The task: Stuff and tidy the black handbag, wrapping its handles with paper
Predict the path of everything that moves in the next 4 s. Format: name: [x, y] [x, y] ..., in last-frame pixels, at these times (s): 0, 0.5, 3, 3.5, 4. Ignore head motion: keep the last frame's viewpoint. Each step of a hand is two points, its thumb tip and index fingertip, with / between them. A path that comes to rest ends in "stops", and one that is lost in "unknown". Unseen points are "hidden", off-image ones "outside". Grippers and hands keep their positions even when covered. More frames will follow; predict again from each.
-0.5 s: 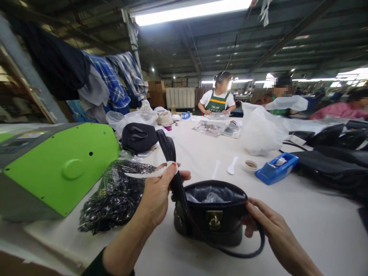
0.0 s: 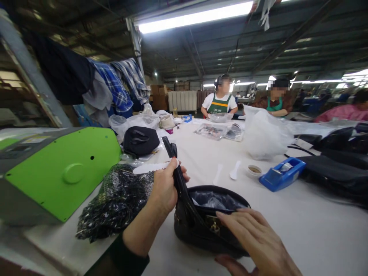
black handbag with gold clasp: [210, 220] [213, 223] [219, 194] [220, 195] [222, 199]
white paper wrapping strip: [152, 167] [187, 175] hidden hidden [208, 190]
left hand: [177, 158]/[179, 163] [204, 195]/[201, 187] unknown
right hand: [225, 247]/[220, 220] [242, 190]/[233, 192] [224, 206]/[223, 187] [226, 209]/[223, 200] [232, 212]/[228, 195]

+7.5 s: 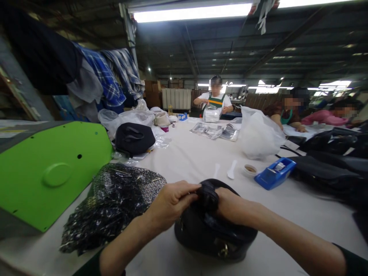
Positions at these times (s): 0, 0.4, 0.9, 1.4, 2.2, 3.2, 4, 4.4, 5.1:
black handbag with gold clasp: [213, 226] [217, 226] [217, 226] [214, 229] [212, 230] [216, 223] [217, 223] [215, 225] [216, 217]
left hand: [197, 197]/[204, 195] [199, 195]/[199, 200] [195, 198]/[193, 191] [191, 197]/[208, 190] [201, 198]/[204, 203] [210, 209]/[213, 215] [221, 202]/[222, 205] [222, 197]/[222, 200] [219, 190]/[221, 199]
right hand: [217, 210]/[210, 212] [227, 204]/[208, 195] [219, 195]/[217, 192] [225, 214]/[212, 219] [225, 204]/[216, 208] [249, 208]/[237, 205] [248, 210]/[238, 213] [248, 211]/[238, 214] [240, 221]/[235, 218]

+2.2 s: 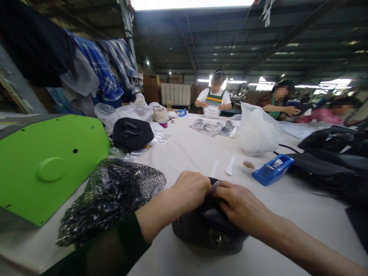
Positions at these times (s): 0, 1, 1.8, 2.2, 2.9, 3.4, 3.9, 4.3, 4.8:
black handbag with gold clasp: [209, 224] [214, 218] [214, 217] [213, 219] [214, 212] [216, 209] [219, 207] [214, 216] [209, 215]
left hand: [199, 193]/[202, 198] [208, 204]/[211, 209] [219, 197]/[220, 200] [221, 192]/[220, 195] [218, 185]/[219, 194] [218, 188]/[219, 195] [219, 208]/[222, 215] [210, 209]/[216, 216] [211, 191]/[218, 194]
right hand: [223, 199]/[214, 203] [247, 202]/[235, 200] [246, 205]/[235, 208] [246, 206]/[236, 209] [238, 215]/[233, 213] [235, 197]/[230, 196] [235, 199]/[229, 194] [237, 201]/[228, 196] [243, 189]/[238, 192]

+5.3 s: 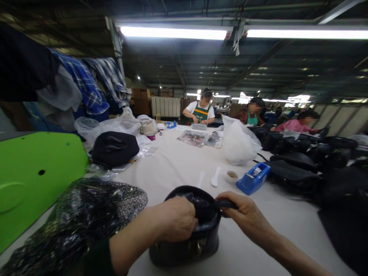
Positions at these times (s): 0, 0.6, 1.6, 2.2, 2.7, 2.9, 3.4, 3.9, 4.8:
black handbag with gold clasp: [189, 234] [188, 236] [185, 233] [186, 232] [190, 232] [189, 237] [199, 235] [199, 246] [205, 226]
left hand: [189, 225]/[188, 230] [197, 215]/[200, 208] [174, 202]/[173, 202] [171, 196]/[171, 201] [185, 243]/[180, 203] [176, 219]/[181, 210] [198, 261]/[191, 219] [188, 225]/[194, 207] [183, 230]/[196, 223]
right hand: [220, 207]/[214, 207] [214, 198]/[211, 202] [219, 206]/[216, 198] [221, 215]/[215, 209] [218, 199]/[210, 197] [222, 208]/[214, 205] [224, 221]/[222, 221] [239, 230]/[227, 228] [229, 231]/[223, 225]

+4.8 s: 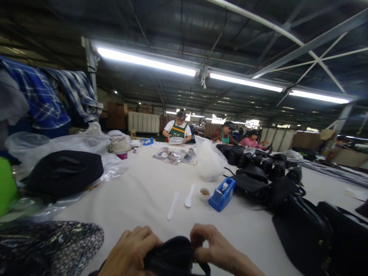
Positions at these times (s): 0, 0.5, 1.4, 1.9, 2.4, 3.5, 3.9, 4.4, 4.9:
black handbag with gold clasp: [171, 259] outside outside outside outside [152, 272] outside outside outside
left hand: [145, 271]/[162, 258] [155, 264]/[162, 260] outside/[146, 261] outside/[110, 269] outside outside/[138, 261] outside/[136, 243] outside/[137, 253] outside
right hand: [196, 259]/[191, 253] [189, 238]/[198, 255] [164, 243]/[174, 261] [160, 239]/[174, 256] [156, 241]/[167, 257] [168, 238]/[161, 232] [164, 227]/[165, 234] [149, 274]/[140, 263] [151, 269]/[144, 270]

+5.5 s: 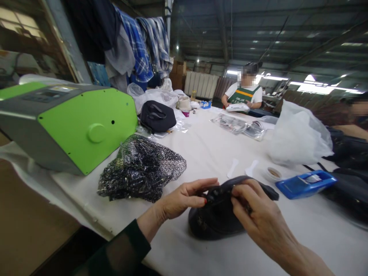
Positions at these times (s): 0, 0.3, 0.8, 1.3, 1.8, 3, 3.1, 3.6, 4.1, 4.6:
left hand: [209, 204]/[217, 182] [211, 200]/[219, 185] [218, 202]/[227, 191] [202, 196]/[201, 191] [213, 211]/[204, 205] [209, 211]/[216, 210] [210, 211]/[215, 207] [214, 221]/[206, 207] [216, 213]/[205, 204] [218, 222]/[209, 208]
right hand: [238, 197]/[234, 200] [235, 199]/[235, 203] [235, 201]/[230, 199] [238, 198]/[234, 202] [238, 200]/[233, 202] [239, 202]/[233, 201] [239, 202]/[232, 201] [237, 203]/[232, 203] [222, 215]/[218, 200] [226, 222]/[228, 233]

